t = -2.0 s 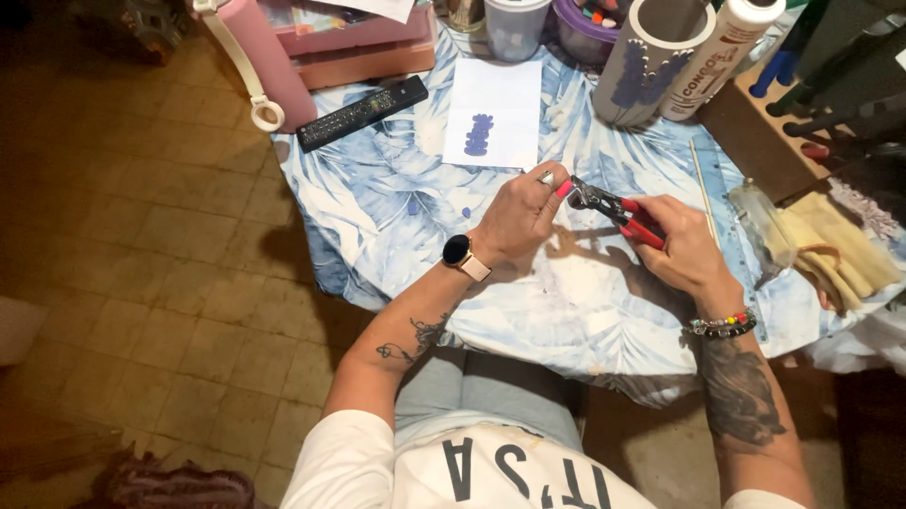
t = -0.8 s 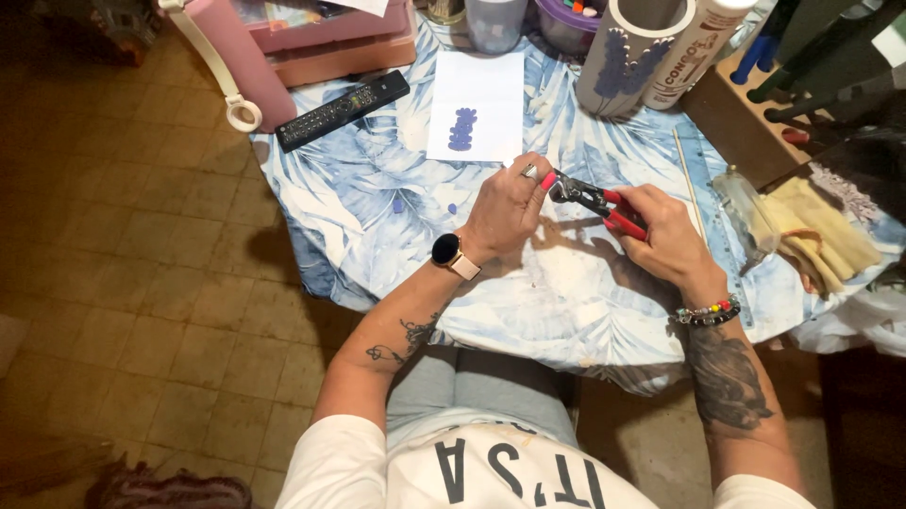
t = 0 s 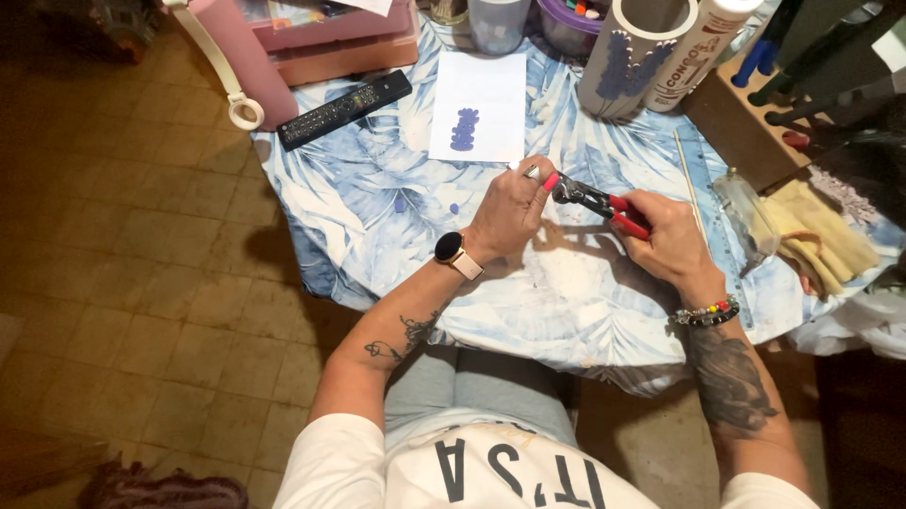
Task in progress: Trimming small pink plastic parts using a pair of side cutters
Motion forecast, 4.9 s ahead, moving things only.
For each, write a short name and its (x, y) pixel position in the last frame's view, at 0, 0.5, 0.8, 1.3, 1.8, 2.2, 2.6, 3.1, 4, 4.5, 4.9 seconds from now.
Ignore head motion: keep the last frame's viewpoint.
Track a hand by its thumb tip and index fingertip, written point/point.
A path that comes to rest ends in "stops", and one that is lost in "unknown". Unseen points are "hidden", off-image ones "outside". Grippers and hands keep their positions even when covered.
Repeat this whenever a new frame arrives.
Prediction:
red-handled cutters: (602, 205) (600, 202) (602, 202) (604, 205) (603, 203) (602, 203) (603, 204) (631, 173) (615, 181) stops
left hand: (555, 180)/(553, 190) (555, 180)/(550, 188) (555, 183)/(550, 194) (556, 184)/(551, 194) (553, 184)/(552, 192) (554, 181)/(552, 191) (554, 182)/(552, 190) (547, 167)/(543, 184) (471, 115)/(494, 114) (460, 112)/(492, 126) (459, 112)/(490, 127)
right hand: (613, 227)/(616, 207) (614, 230)/(612, 196) (615, 232)/(614, 195) (615, 232)/(614, 201) (614, 228)/(614, 204) (614, 230)/(612, 195) (615, 231)/(615, 203) (638, 211)/(638, 187) (628, 217)/(633, 189) stops

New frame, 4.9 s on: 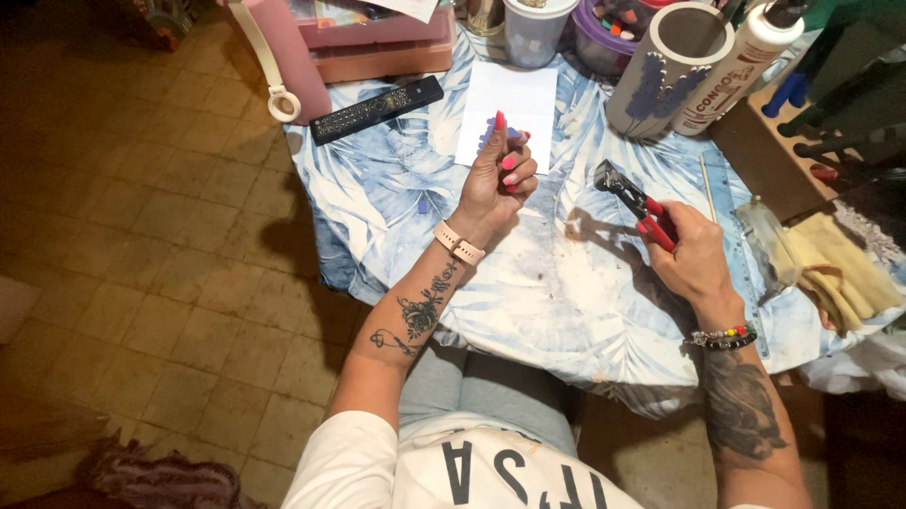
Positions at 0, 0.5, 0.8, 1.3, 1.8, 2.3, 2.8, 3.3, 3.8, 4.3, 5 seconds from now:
red-handled cutters: (636, 201) (636, 201) (632, 202) (629, 202) (627, 203) (628, 204) (626, 205) (628, 205) (642, 196) (623, 192) (603, 207)
small blue-purple piece: (514, 134) hidden hidden hidden (459, 215) stops
left hand: (495, 121)/(524, 137) (459, 102)/(464, 94) (440, 173)/(450, 168) (457, 220)/(460, 213) (456, 221)/(446, 218) (461, 224)/(454, 213) (404, 191)/(400, 188) (418, 203)/(418, 197) (442, 188)/(420, 200) (560, 142)/(554, 168) (564, 167)/(556, 181)
right hand: (645, 235)/(653, 208) (648, 231)/(654, 210) (644, 233)/(651, 208) (643, 230)/(650, 209) (643, 233)/(650, 208) (643, 235)/(649, 208) (642, 235)/(648, 208) (642, 234)/(648, 206) (654, 236)/(658, 197) (636, 228)/(631, 195) (617, 237)/(616, 203)

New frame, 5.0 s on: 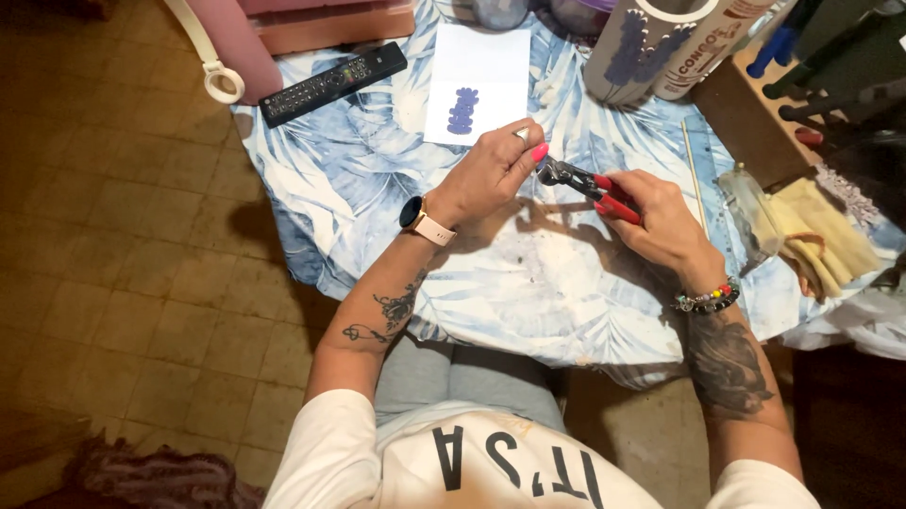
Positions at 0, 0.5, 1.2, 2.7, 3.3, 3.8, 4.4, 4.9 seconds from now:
red-handled cutters: (586, 185) (590, 191) (596, 188) (600, 190) stops
left hand: (545, 148)/(536, 162) (549, 157)/(541, 172) (553, 159)/(544, 175) (552, 164)/(548, 181) (551, 165)/(547, 180) (552, 169)/(546, 185) stops
right hand: (601, 217)/(600, 180) (610, 226)/(601, 186) (614, 220)/(611, 185) (617, 218)/(621, 196) (614, 221)/(612, 184) stops

